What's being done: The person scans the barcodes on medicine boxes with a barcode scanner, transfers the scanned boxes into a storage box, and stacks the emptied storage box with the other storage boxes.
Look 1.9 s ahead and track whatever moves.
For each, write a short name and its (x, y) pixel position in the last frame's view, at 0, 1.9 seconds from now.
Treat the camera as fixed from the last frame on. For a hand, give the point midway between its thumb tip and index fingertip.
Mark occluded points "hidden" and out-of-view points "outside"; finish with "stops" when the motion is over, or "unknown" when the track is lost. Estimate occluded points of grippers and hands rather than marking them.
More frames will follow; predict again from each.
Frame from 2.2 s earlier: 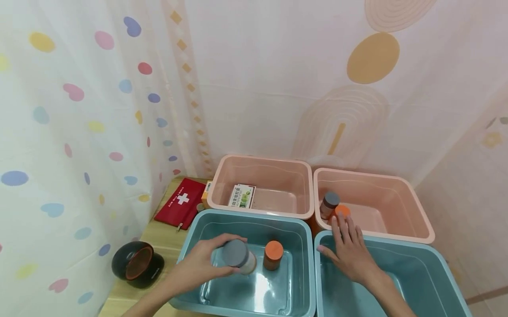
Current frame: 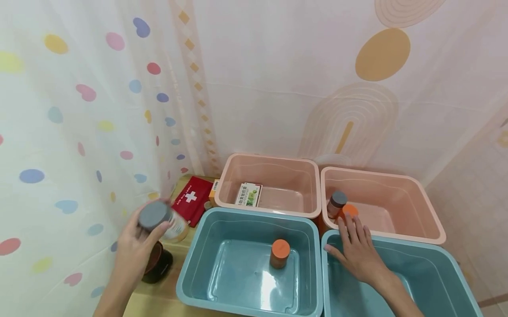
white bottle with gray cap: (164, 221) (362, 188)
left hand: (159, 209) (356, 185)

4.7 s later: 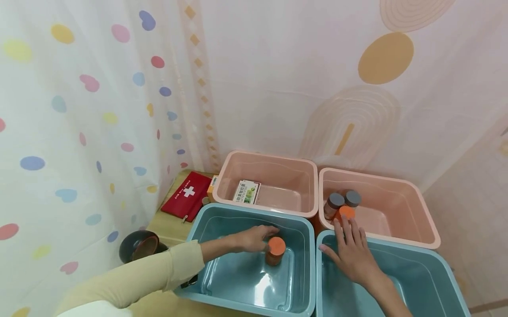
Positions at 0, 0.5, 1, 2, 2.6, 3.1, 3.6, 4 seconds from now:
orange bottle with orange cap: (275, 251) (279, 252) (285, 251) (195, 213) (149, 250) (152, 257) (152, 240) (173, 198)
left hand: (262, 241) (273, 253) (280, 252) (193, 199) (146, 232) (147, 244) (148, 223) (166, 183)

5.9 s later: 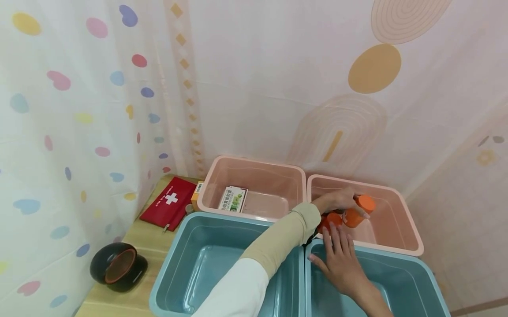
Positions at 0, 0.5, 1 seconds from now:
left hand: (355, 210) (349, 218) (342, 217)

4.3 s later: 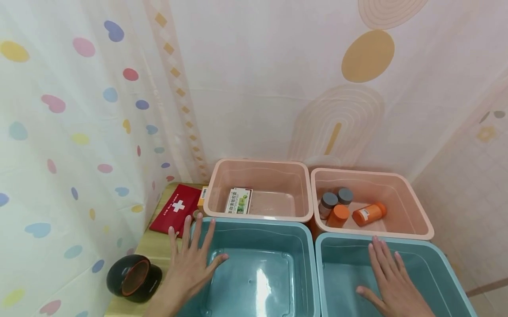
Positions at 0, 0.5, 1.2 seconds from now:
left hand: (209, 236) (194, 244) (178, 258)
right hand: (346, 261) (319, 259) (291, 271)

